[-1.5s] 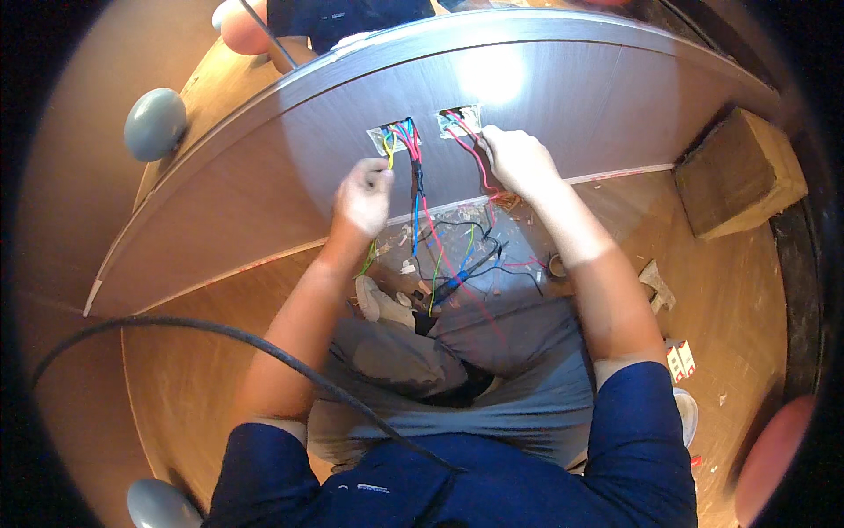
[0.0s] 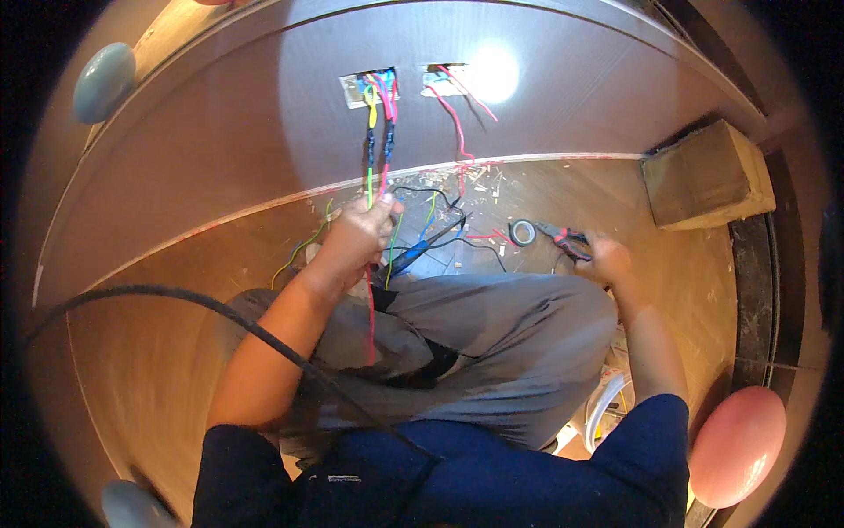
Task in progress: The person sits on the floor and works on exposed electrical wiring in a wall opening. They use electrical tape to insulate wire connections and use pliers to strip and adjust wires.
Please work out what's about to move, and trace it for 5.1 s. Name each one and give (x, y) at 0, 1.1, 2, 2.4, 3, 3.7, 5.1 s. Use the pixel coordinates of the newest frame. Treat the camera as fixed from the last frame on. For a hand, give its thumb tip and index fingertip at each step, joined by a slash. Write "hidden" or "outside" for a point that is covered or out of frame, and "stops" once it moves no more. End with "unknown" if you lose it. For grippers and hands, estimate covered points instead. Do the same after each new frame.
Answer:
red and black handled pliers: (567, 239) (413, 247) (448, 273) (450, 257) (405, 262) (409, 259) (394, 266)
left hand: (391, 200)/(402, 210) (387, 265)/(406, 280) (395, 179)/(403, 189) (401, 186)/(402, 201) (404, 181)/(403, 196) (402, 182)/(403, 194) (397, 201)/(403, 200)
right hand: (582, 263)/(586, 241) (425, 279)/(410, 256) (476, 300)/(461, 284) (456, 302)/(428, 286) (406, 290)/(381, 282) (404, 286)/(385, 278) (381, 306)/(361, 284)

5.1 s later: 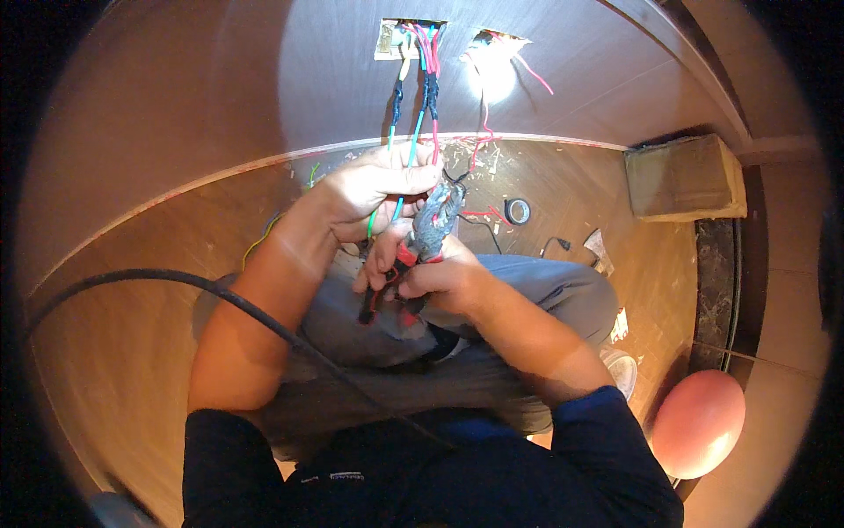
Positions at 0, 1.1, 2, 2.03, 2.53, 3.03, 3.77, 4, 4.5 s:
red and black handled pliers: (425, 248) (460, 224) (444, 248) (436, 244) (447, 257) (452, 351) (440, 284) (429, 258) (424, 251)
left hand: (435, 173)/(438, 172) (438, 131)/(456, 149) (444, 124)/(437, 149) (443, 124)/(437, 149) (445, 127)/(443, 152) (425, 127)/(426, 152) (429, 167)/(425, 177) (429, 169)/(430, 175) (426, 168)/(433, 170)
right hand: (409, 295)/(383, 269) (440, 257)/(450, 234) (437, 271)/(446, 242) (438, 271)/(446, 243) (437, 285)/(445, 260) (446, 372)/(426, 365) (437, 326)/(403, 305) (419, 303)/(380, 285) (423, 294)/(380, 280)

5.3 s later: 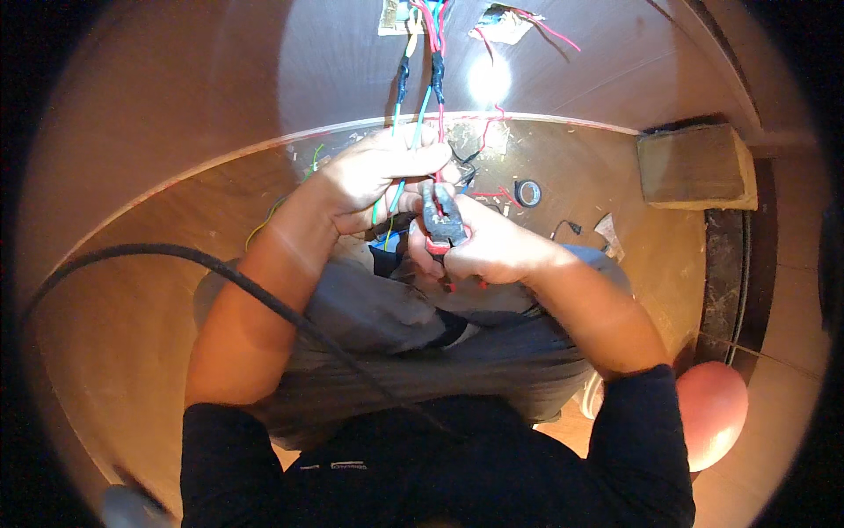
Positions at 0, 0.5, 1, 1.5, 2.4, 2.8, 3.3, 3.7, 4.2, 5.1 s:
red and black handled pliers: (446, 234) (453, 208) (438, 235) (469, 216) (451, 231) (495, 301) (459, 268) (470, 253) (467, 256) (534, 220)
left hand: (441, 148)/(442, 152) (446, 155)/(442, 164) (448, 150)/(447, 159) (445, 154)/(442, 162) (441, 120)/(449, 128) (432, 113)/(450, 127) (436, 162)/(430, 172) (431, 166)/(432, 172) (433, 165)/(435, 171) (445, 167)/(433, 178)
right hand: (429, 267)/(426, 274) (514, 215)/(523, 222) (428, 281)/(401, 270) (460, 252)/(455, 257) (435, 253)/(442, 233) (473, 327)/(483, 307) (463, 304)/(439, 288) (462, 274)/(457, 272) (456, 283)/(449, 277) (523, 253)/(505, 224)

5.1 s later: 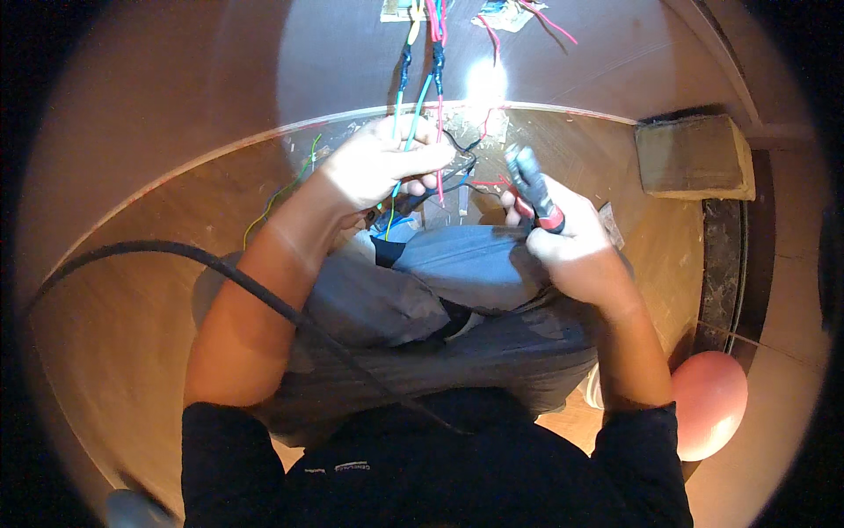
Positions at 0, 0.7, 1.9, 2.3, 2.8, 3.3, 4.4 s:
red and black handled pliers: (541, 205) (471, 277) (476, 267) (480, 262) (476, 261) (492, 252) (476, 164)
left hand: (450, 152)/(437, 163) (465, 158)/(455, 163) (477, 161)/(461, 167) (477, 157)/(459, 169) (480, 158)/(463, 164) (470, 161)/(460, 166) (412, 106)/(425, 124)
right hand: (530, 238)/(511, 209) (474, 327)/(440, 296) (467, 309)/(447, 278) (464, 303)/(450, 277) (461, 299)/(450, 273) (476, 293)/(468, 270) (444, 169)/(444, 182)

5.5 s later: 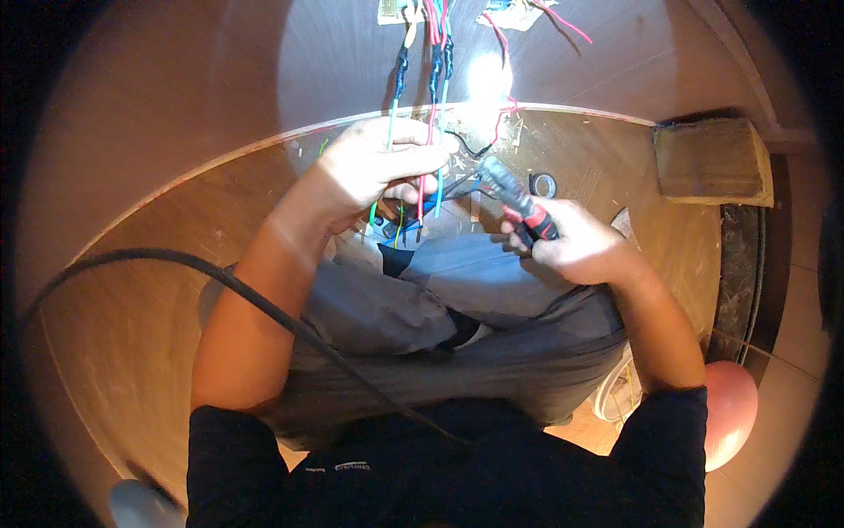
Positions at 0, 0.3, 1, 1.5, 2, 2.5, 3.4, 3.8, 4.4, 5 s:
red and black handled pliers: (522, 207) (502, 253) (508, 233) (508, 233) (508, 233) (510, 232) (509, 229) (536, 214) (510, 287) (448, 272)
right hand: (527, 244)/(513, 234) (526, 284)/(502, 266) (537, 256)/(513, 245) (540, 260)/(515, 244) (538, 262)/(514, 242) (537, 261)/(513, 241) (534, 259)/(518, 242) (564, 227)/(555, 192) (503, 339)/(479, 304) (446, 337)/(413, 300)

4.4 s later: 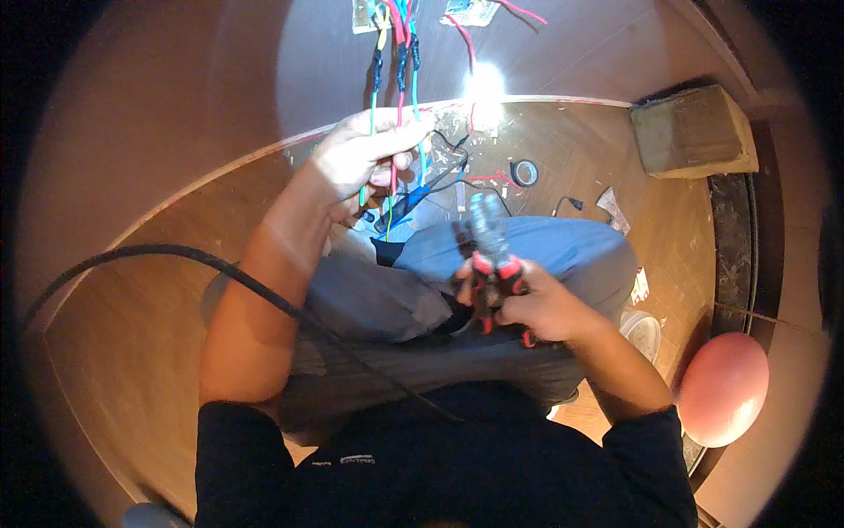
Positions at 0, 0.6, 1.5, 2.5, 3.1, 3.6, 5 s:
red and black handled pliers: (496, 261) (435, 251) (462, 194) (499, 137) (562, 194) (505, 166) (501, 168)
bunch of red, blue and green-yellow wires: (398, 108) (400, 111) (401, 117) (420, 109) stops
left hand: (421, 127)/(430, 135) (419, 132)/(427, 135) (397, 185)/(391, 180) (448, 153)/(446, 130) (435, 131)/(450, 139) (443, 131)/(448, 147) (445, 134)/(441, 156)
right hand: (495, 313)/(468, 281) (438, 313)/(404, 281) (445, 240)/(437, 223) (467, 178)/(457, 168) (522, 239)/(524, 234) (523, 166)/(494, 114) (514, 172)/(513, 161)

